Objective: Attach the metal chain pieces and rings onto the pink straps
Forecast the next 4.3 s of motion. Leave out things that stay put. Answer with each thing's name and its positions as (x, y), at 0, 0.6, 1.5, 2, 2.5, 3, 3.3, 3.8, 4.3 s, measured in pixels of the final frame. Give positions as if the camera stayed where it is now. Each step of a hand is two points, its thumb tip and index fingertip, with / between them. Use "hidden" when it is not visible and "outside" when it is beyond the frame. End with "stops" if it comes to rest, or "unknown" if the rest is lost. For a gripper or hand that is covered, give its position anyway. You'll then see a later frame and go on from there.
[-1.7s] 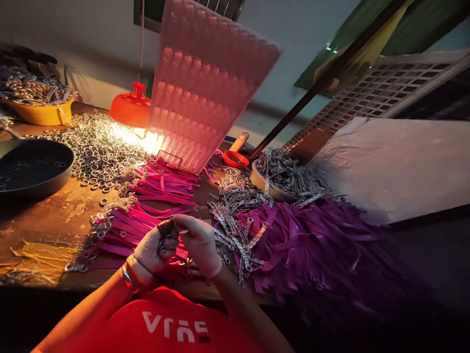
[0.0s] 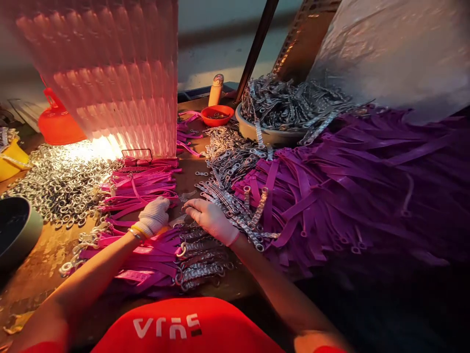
handful of metal rings: hidden (135, 252) hidden hidden (89, 256) (143, 248) (133, 254) (140, 269) (132, 272)
left hand: (170, 212)/(172, 209) (151, 228)/(154, 234) (156, 237)/(154, 249) (145, 243)/(144, 248) (108, 230)/(113, 231) (151, 230)/(151, 235) (141, 234)/(146, 230) (150, 244)/(152, 257) (145, 243)/(147, 253)
right hand: (186, 210)/(182, 210) (166, 232)/(155, 227) (162, 241)/(162, 232) (158, 240)/(160, 235) (178, 243)/(187, 236) (208, 218)/(206, 218) (197, 224)/(193, 218) (158, 248)/(154, 233) (151, 245)/(142, 233)

